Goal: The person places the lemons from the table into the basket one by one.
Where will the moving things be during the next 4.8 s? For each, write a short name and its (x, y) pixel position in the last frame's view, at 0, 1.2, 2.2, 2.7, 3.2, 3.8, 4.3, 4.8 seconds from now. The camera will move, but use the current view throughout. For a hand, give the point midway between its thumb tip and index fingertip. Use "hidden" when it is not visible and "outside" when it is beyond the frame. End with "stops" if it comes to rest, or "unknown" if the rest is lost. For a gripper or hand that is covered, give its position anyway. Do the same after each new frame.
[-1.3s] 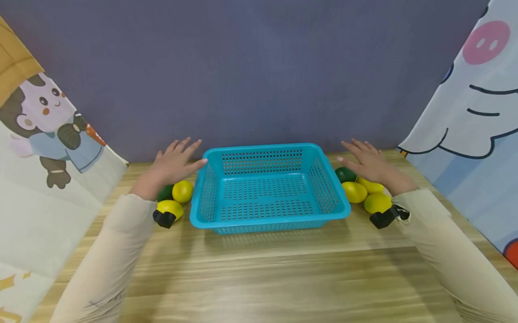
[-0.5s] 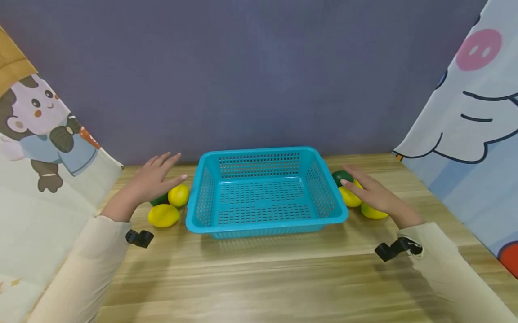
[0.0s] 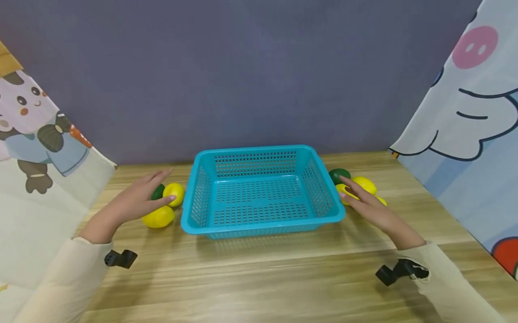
yellow lemon: (159, 217) (159, 217) (161, 214) (161, 214) (160, 217) (160, 213) (158, 203) (160, 198)
left hand: (173, 185) (163, 215) (163, 216) (162, 217) (162, 219) (161, 214) (159, 205) (160, 199)
right hand: (345, 186) (338, 200) stops

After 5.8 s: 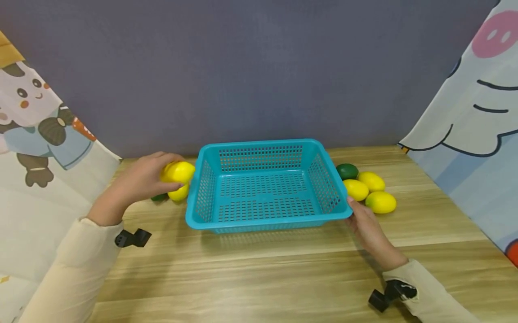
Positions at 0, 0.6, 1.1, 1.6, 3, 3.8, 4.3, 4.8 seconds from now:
yellow lemon: (180, 173) (195, 161) (211, 155) (223, 156) (241, 168) (236, 176) stops
left hand: (182, 174) (198, 161) (215, 155) (228, 153) (248, 164) (243, 173) (245, 170) (243, 164)

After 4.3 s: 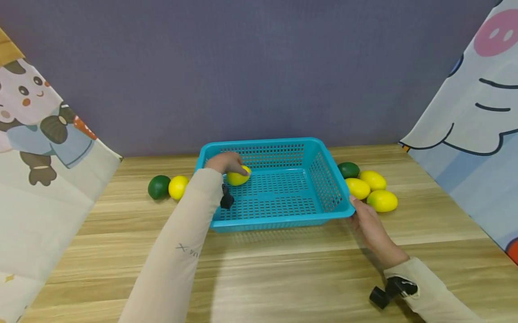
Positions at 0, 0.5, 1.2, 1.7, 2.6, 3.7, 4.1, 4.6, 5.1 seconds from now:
left hand: (247, 169) (244, 163) (229, 146) (203, 148) (175, 162) (165, 177) stops

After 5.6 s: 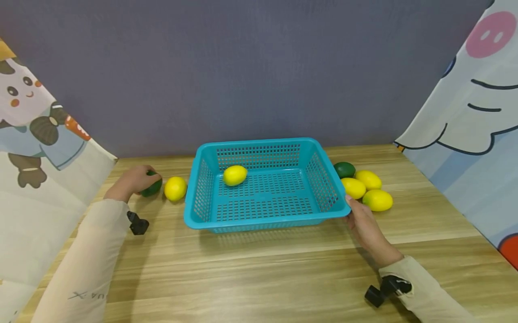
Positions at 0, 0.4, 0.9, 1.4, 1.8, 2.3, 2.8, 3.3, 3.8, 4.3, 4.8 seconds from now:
dark green lemon: (151, 184) (151, 181) (158, 173) (170, 168) (179, 165) (193, 162) (208, 170) (216, 181) (221, 192) (224, 198) (225, 204)
left hand: (158, 175) (160, 172) (167, 165) (180, 160) (189, 156) (204, 153) (220, 164) (230, 176) (235, 187) (238, 195) (240, 203)

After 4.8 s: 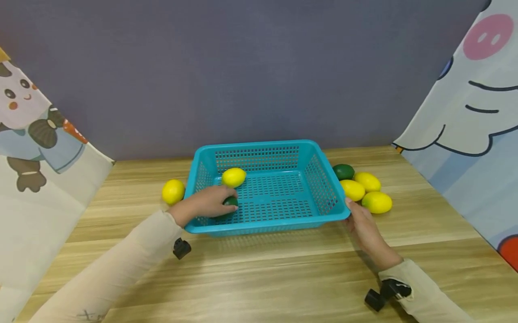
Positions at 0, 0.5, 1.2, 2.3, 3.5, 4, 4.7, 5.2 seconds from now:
yellow lemon: (173, 192) (173, 192) (173, 192) (173, 192) (175, 192) (173, 190) (172, 170) (191, 164)
left hand: (239, 205) (239, 211) (240, 213) (179, 181) (179, 190) (177, 189) (175, 169) (197, 162)

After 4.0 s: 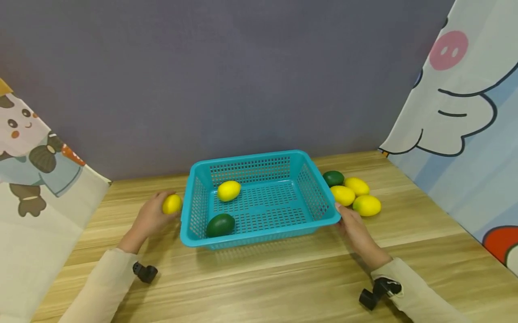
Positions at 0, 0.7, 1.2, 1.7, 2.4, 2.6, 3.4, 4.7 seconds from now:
yellow lemon: (172, 205) (170, 185) (189, 178) (203, 172) (222, 165) (228, 163) (247, 167) (257, 188)
left hand: (175, 203) (173, 184) (194, 176) (208, 171) (229, 164) (235, 162) (256, 164) (267, 186)

